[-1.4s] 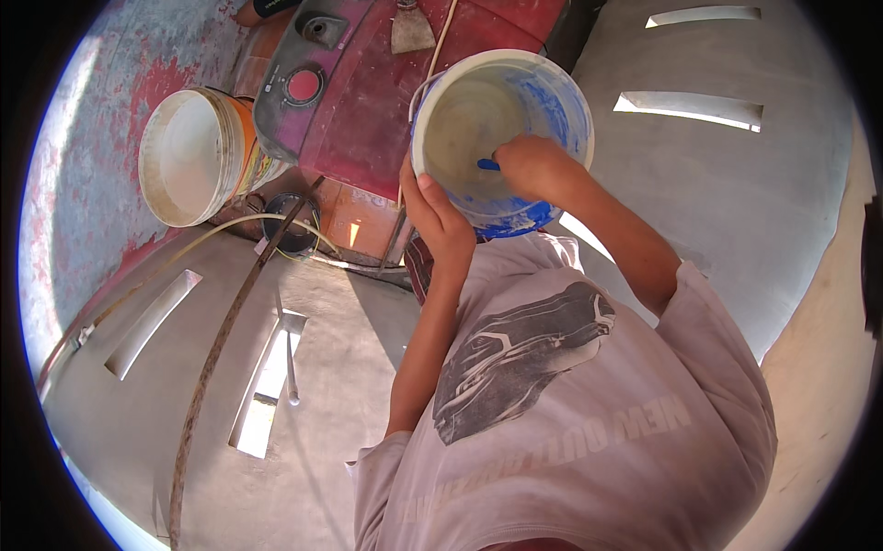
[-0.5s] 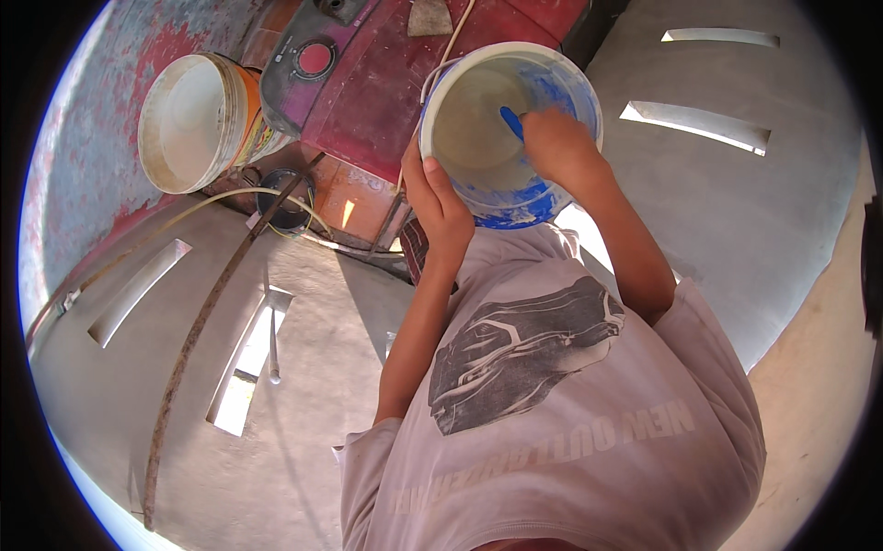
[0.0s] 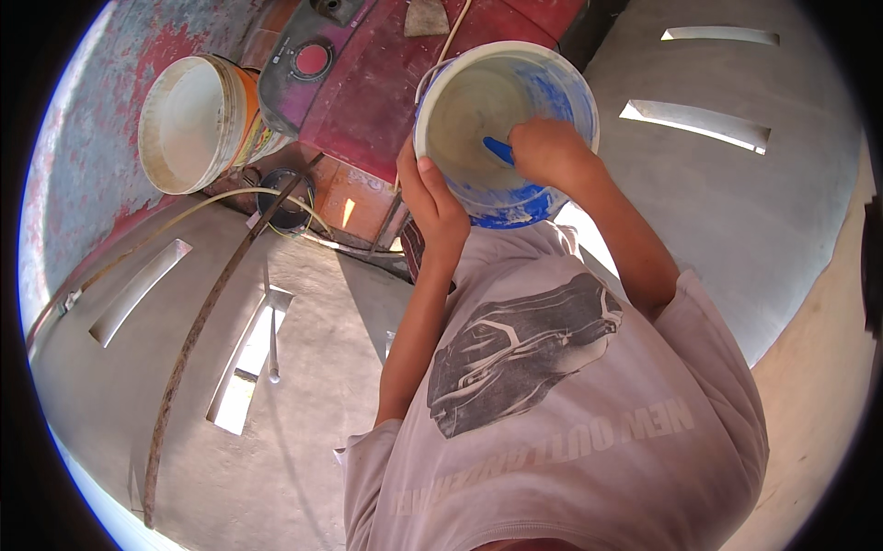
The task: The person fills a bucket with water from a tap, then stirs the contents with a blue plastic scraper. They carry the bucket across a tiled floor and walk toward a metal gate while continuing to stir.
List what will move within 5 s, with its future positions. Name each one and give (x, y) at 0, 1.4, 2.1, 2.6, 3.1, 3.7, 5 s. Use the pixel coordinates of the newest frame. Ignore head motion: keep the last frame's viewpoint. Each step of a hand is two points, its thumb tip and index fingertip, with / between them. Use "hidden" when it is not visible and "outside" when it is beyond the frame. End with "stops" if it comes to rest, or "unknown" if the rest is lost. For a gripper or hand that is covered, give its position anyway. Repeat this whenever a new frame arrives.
blue-handled paintbrush: (498, 149) (469, 110) (494, 153) (484, 91) (503, 137) (500, 117) (479, 126)
right hand: (527, 156)/(527, 156) (488, 121)/(473, 108) (516, 159)/(513, 155) (503, 113)/(498, 100) (525, 155)/(525, 155) (520, 123)/(511, 115) (498, 142)/(490, 119)

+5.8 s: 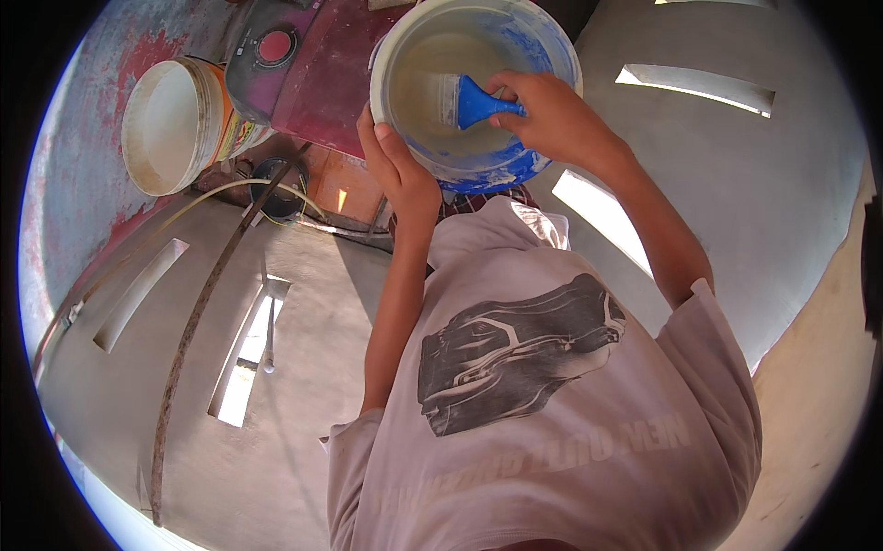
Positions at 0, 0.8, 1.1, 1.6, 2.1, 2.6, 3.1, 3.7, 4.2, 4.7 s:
blue-handled paintbrush: (473, 103) (486, 108) (465, 146) (499, 127) (505, 107) (499, 111) (522, 98) (485, 53) (461, 119) (479, 55)
right hand: (498, 123)/(489, 97) (534, 114)/(496, 101) (504, 152)/(474, 143) (522, 98)/(519, 98) (525, 72)/(530, 80) (529, 82)/(526, 83) (557, 80)/(555, 83) (525, 79)/(511, 63) (483, 125)/(490, 126) (502, 74)/(503, 70)

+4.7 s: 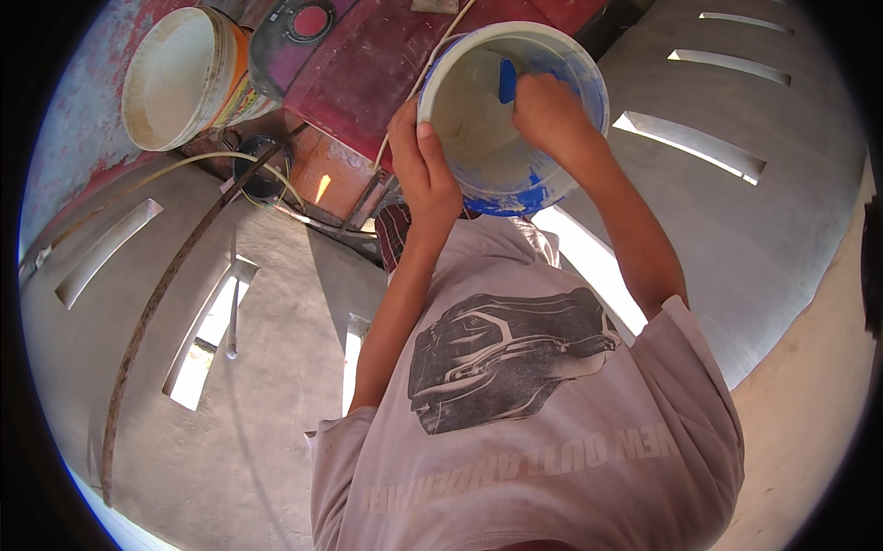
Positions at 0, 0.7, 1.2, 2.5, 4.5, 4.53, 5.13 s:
blue and white plastic bucket: (512, 117) (515, 119) (512, 116) (514, 110) (329, 258) (327, 261) (330, 282)
blue-handled paintbrush: (506, 80) (563, 137) (580, 157) (519, 80) (321, 222) (318, 225) (325, 252)
left hand: (423, 125)/(422, 97) (436, 125)/(423, 103) (438, 129)/(425, 114) (451, 126)/(430, 98) (351, 322)/(333, 297) (348, 323)/(331, 298) (340, 328)/(326, 312)
right hand: (524, 103)/(525, 99) (589, 161)/(590, 163) (602, 187)/(601, 172) (521, 99)/(520, 97) (308, 227)/(304, 182) (304, 230)/(302, 185) (383, 212)/(381, 197)

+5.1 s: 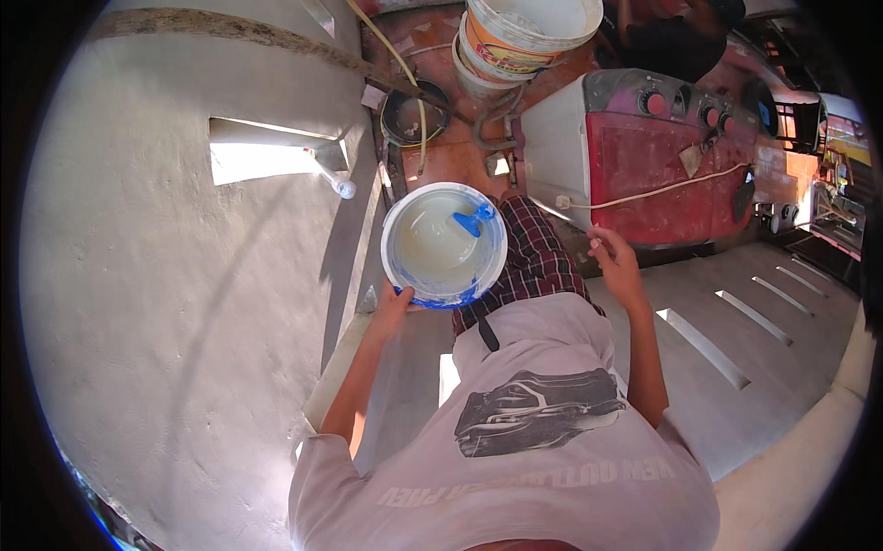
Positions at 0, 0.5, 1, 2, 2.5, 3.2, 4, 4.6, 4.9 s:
blue and white plastic bucket: (444, 245) (417, 235) (416, 223) (407, 232) (402, 233) (405, 235) (415, 213) (408, 213) (406, 217)
blue-handled paintbrush: (470, 220) (439, 208) (431, 190) (415, 200) (408, 206) (401, 220) (413, 196) (406, 196) (403, 201)
left hand: (412, 288)/(404, 264) (386, 275)/(374, 248) (399, 265)/(390, 256) (400, 273)/(395, 268) (407, 263)/(395, 255) (427, 250)/(421, 249) (435, 233)/(425, 228) (422, 231)/(421, 230) (422, 234)/(424, 229)
right hand: (594, 242)/(591, 231) (543, 167)/(535, 159) outside outside (506, 94)/(501, 89) (515, 187)/(508, 182) (520, 193)/(514, 191) (522, 196)/(516, 195) (520, 203)/(514, 201)

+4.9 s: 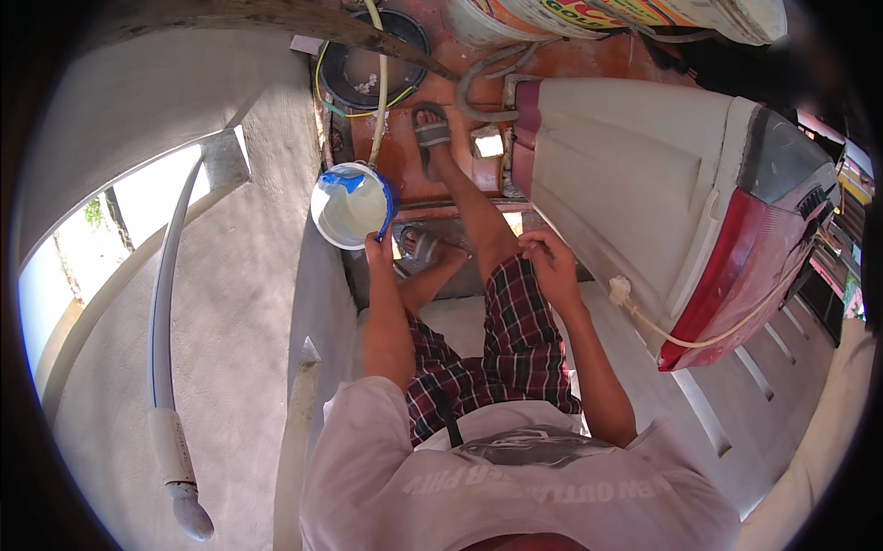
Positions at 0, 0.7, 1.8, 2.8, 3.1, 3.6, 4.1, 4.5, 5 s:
blue and white plastic bucket: (352, 205) (350, 291) (366, 283) (391, 367) (390, 385) (423, 397) (514, 382) (584, 399) (645, 402)
blue-handled paintbrush: (348, 182) (339, 254) (375, 231) (389, 308) (405, 343) (444, 348) (491, 368) (612, 364) (636, 380)
left hand: (374, 230)/(376, 222) (377, 339)/(365, 318) (377, 352)/(348, 325) (381, 426)/(340, 388) (382, 438)/(336, 401) (399, 451)/(354, 409) (455, 435)/(438, 391) (544, 417)/(560, 371) (628, 408)/(644, 375)

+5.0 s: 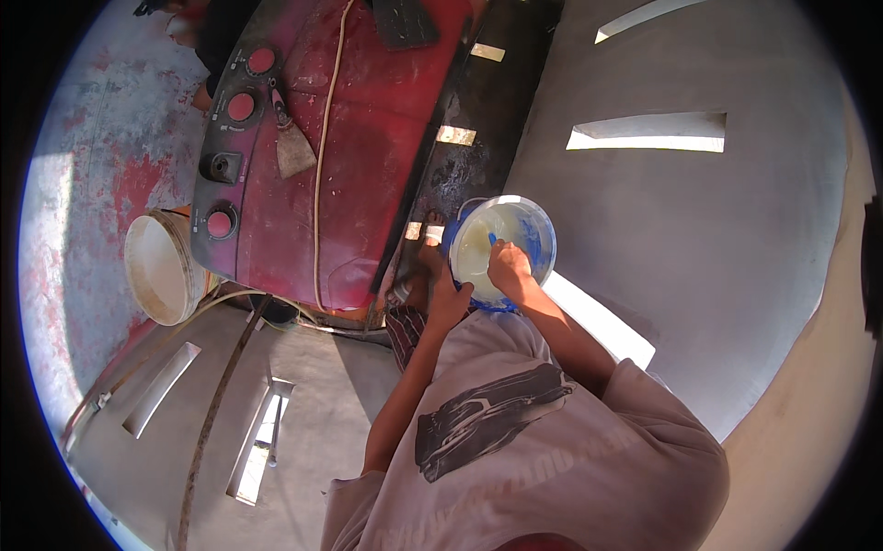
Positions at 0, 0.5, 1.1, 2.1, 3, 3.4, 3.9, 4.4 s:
blue and white plastic bucket: (501, 252) (532, 182) (567, 96) outside outside outside outside outside
blue-handled paintbrush: (493, 240) (516, 182) (546, 111) outside outside outside outside outside
left hand: (467, 287)/(454, 253) (501, 212)/(484, 172) (540, 119)/(520, 87) outside outside outside outside outside
right hand: (496, 259)/(500, 248) (526, 188)/(530, 189) (556, 120)/(559, 120) outside outside outside outside outside

